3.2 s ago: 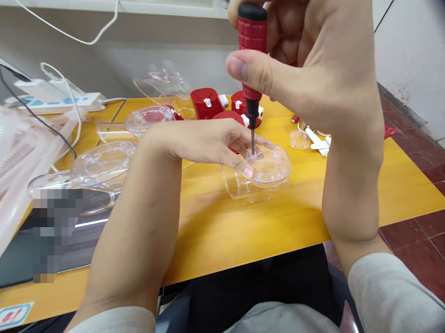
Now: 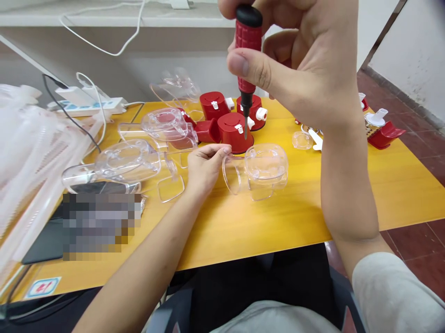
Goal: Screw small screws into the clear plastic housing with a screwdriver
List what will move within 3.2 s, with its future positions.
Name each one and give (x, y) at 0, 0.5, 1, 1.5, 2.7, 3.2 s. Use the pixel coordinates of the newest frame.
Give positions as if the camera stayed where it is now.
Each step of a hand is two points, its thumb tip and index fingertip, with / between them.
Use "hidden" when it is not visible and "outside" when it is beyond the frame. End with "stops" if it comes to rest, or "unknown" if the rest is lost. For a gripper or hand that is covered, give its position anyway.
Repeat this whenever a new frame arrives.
red and black screwdriver: (247, 69) (220, 94) (214, 105) (213, 104) (216, 104) (217, 94)
left hand: (234, 147)/(228, 149) (237, 151)/(222, 142) (235, 152)/(222, 137) (236, 152)/(225, 139) (233, 153)/(222, 137) (231, 150)/(218, 134)
right hand: (231, 30)/(217, 22) (200, 75)/(201, 67) (198, 104)/(199, 89) (195, 107)/(196, 88) (229, 110)/(199, 98) (221, 99)/(194, 80)

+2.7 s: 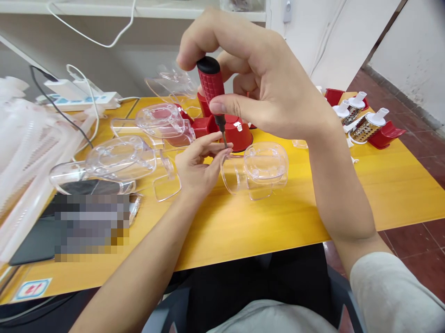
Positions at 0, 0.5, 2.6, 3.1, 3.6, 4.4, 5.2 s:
red and black screwdriver: (216, 99) (217, 89) hidden (295, 69) (290, 73) (288, 80) (286, 83)
small metal screw: (227, 148) (225, 145) hidden (279, 144) (277, 143) (279, 147) (278, 149)
left hand: (232, 151)/(221, 134) (230, 148)/(217, 131) (214, 144)/(228, 142) (198, 174)/(236, 144) (205, 174)/(236, 144) (209, 182)/(238, 143) (210, 179)/(237, 147)
right hand: (229, 107)/(197, 92) (220, 94)/(192, 72) unknown

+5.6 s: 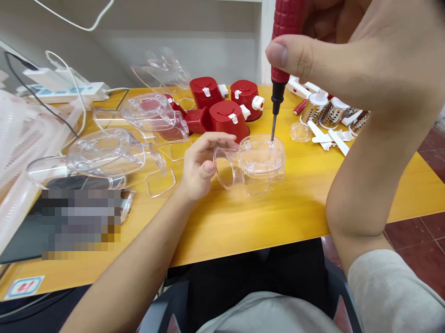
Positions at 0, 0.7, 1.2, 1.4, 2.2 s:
red and black screwdriver: (281, 67) (279, 70) (249, 71) (254, 70) (275, 68)
left hand: (198, 175)/(231, 140) (202, 176)/(233, 147) (205, 174)/(237, 149) (207, 173)/(238, 150) (210, 172)/(238, 150)
right hand: (284, 48)/outside (268, 52)/outside (238, 44)/(218, 31) unknown

